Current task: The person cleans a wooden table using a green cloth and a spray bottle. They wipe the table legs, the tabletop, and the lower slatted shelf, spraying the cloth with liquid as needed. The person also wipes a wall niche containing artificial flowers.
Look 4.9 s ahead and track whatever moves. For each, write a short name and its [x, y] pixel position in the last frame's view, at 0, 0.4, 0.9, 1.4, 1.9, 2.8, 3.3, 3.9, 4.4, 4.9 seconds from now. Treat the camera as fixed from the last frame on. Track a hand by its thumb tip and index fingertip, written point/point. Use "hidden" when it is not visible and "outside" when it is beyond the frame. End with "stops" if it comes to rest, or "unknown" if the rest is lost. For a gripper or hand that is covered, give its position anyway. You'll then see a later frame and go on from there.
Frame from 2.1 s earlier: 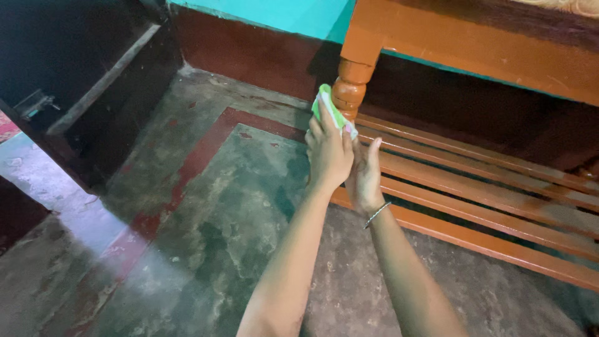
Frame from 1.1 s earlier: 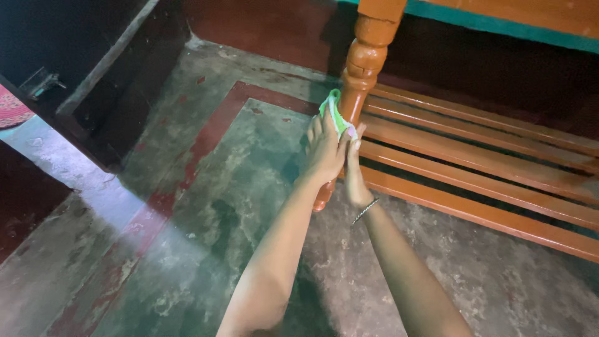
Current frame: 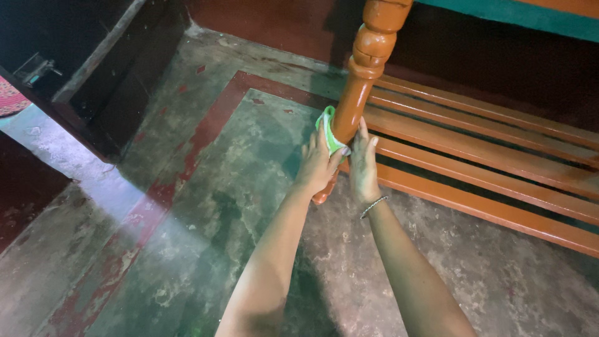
green and white checked cloth: [330, 132] [331, 138] [327, 155] [321, 160] [343, 183] [368, 90] [353, 112] [355, 123] [351, 135] [350, 145]
left hand: [343, 151]/[321, 117] [342, 161]/[318, 124] [337, 175]/[313, 137] [332, 173]/[311, 149] [366, 153]/[354, 152] [345, 85]/[346, 87] [331, 85]/[338, 97] [335, 92]/[339, 79] [336, 100]/[334, 83] [341, 104]/[336, 84]
right hand: [378, 137]/[361, 116] [371, 138]/[362, 115] [371, 143]/[354, 135] [350, 152]/[333, 171] [380, 144]/[341, 147] [341, 107]/[392, 66] [339, 129]/[372, 80] [338, 141]/[373, 93] [334, 148]/[366, 106] [336, 156]/[364, 116]

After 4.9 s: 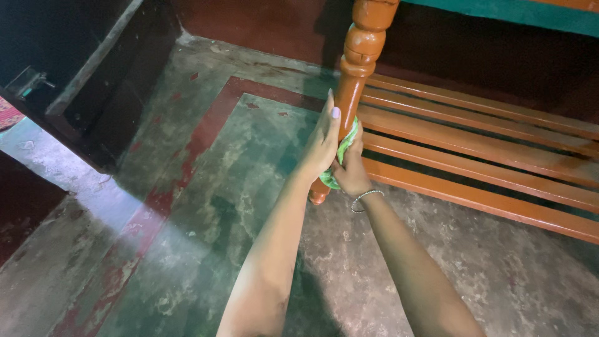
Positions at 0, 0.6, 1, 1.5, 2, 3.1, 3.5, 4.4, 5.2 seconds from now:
green and white checked cloth: [344, 148] [335, 191] [361, 123] [339, 120] [341, 135] [334, 162] [331, 168] [344, 181] [326, 195]
left hand: [333, 109]/[327, 90] [333, 110]/[327, 92] [322, 111]/[321, 102] [312, 113]/[324, 112] [303, 116]/[322, 120] [303, 141]/[311, 154] [302, 141]/[316, 154] [314, 149]/[311, 168] [315, 149]/[316, 165]
right hand: [331, 160]/[356, 119] [330, 186]/[348, 150] [348, 148]/[375, 104] [333, 156]/[326, 106] [325, 168]/[331, 122] [326, 188]/[324, 150] [320, 199]/[324, 157] [345, 184]/[353, 159] [330, 184]/[350, 153]

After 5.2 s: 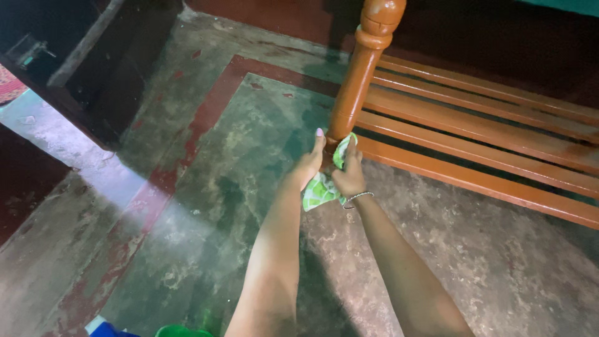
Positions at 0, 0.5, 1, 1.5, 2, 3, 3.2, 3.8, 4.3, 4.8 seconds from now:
green and white checked cloth: [329, 180] [321, 189] [315, 200] [318, 191] [322, 187] [310, 173] [307, 174] [313, 159] [322, 131] [320, 121]
left hand: [319, 132]/[320, 149] [332, 141]/[327, 149] [331, 147]/[325, 152] [342, 152]/[335, 143] [340, 160]/[337, 137] [318, 150]/[314, 140] [316, 150]/[312, 138] [320, 141]/[308, 127] [332, 126]/[318, 99] [328, 119]/[312, 86]
right hand: [333, 168]/[355, 136] [324, 170]/[342, 139] [316, 178]/[336, 145] [318, 172]/[341, 136] [320, 169]/[345, 133] [316, 169]/[337, 133] [317, 166]/[339, 131] [318, 164]/[341, 130] [325, 154]/[351, 116] [328, 141]/[356, 96]

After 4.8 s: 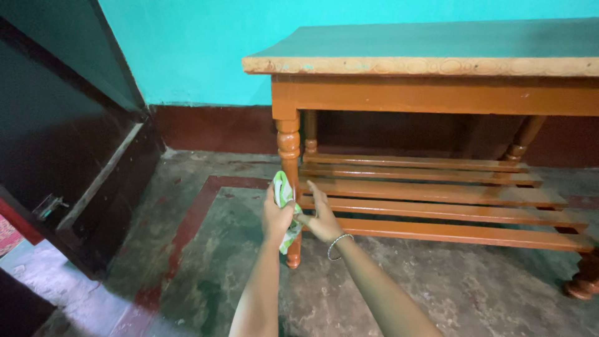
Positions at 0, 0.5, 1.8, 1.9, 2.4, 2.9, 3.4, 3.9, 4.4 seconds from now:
green and white checked cloth: [286, 204] [287, 206] [302, 227] [302, 232] [298, 228] [296, 232] [294, 230] [298, 227] [302, 239]
left hand: [292, 201]/[276, 180] [292, 206]/[273, 183] [302, 217]/[289, 205] [304, 221]/[293, 208] [300, 220]/[278, 208] [300, 227]/[281, 216] [295, 225]/[274, 217] [300, 225]/[292, 222] [307, 242]/[294, 232]
right hand: [296, 218]/[310, 181] [296, 217]/[308, 180] [299, 201]/[309, 179] [302, 200]/[313, 178] [300, 214]/[317, 197] [297, 222]/[308, 203] [304, 223]/[318, 207] [310, 235]/[315, 215] [315, 244]/[316, 218]

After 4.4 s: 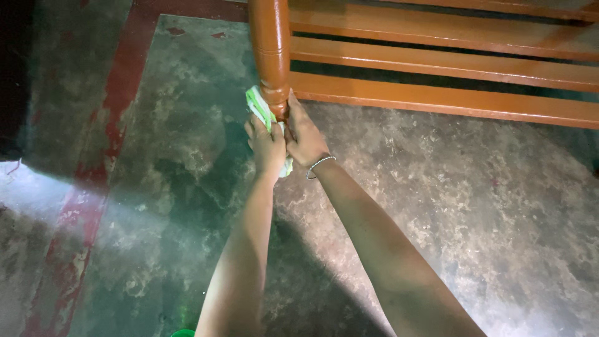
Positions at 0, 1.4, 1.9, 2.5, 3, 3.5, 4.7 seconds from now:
green and white checked cloth: [268, 120] [275, 141] [284, 144] [271, 141] [275, 155] [286, 159] [302, 136]
left hand: [275, 125]/[256, 108] [247, 120]/[249, 117] [267, 132]/[251, 124] [252, 101]/[271, 106] [254, 119]/[258, 127] [259, 137]/[263, 129] [271, 120]/[240, 116]
right hand: [287, 131]/[292, 89] [279, 139]/[282, 75] [282, 136]/[285, 77] [294, 138]/[292, 79] [294, 140]/[295, 82] [284, 137]/[283, 80] [308, 123]/[315, 106]

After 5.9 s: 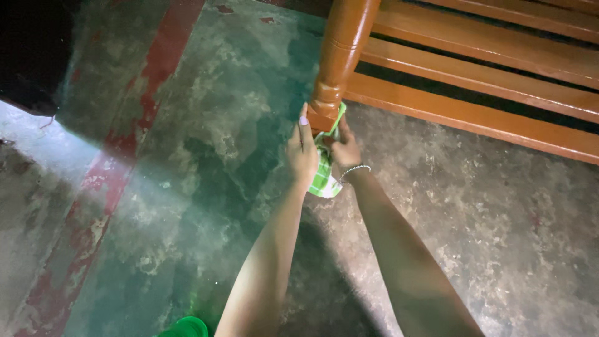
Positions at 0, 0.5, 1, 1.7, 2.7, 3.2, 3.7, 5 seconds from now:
green and white checked cloth: [326, 157] [319, 148] [315, 160] [297, 148] [4, 231] outside outside hidden
green spray bottle with blue nozzle: [183, 330] [183, 330] [183, 330] [183, 330] [183, 330] [183, 330] [183, 330] outside
left hand: [303, 116]/[305, 102] [300, 115]/[301, 100] [296, 113]/[301, 101] [298, 124]/[279, 105] [57, 223]/outside outside outside unknown
right hand: [326, 141]/[338, 111] [309, 150]/[330, 123] [302, 160]/[327, 130] [298, 143]/[304, 117] [137, 207]/[44, 121] [95, 268]/outside outside/[27, 270] outside

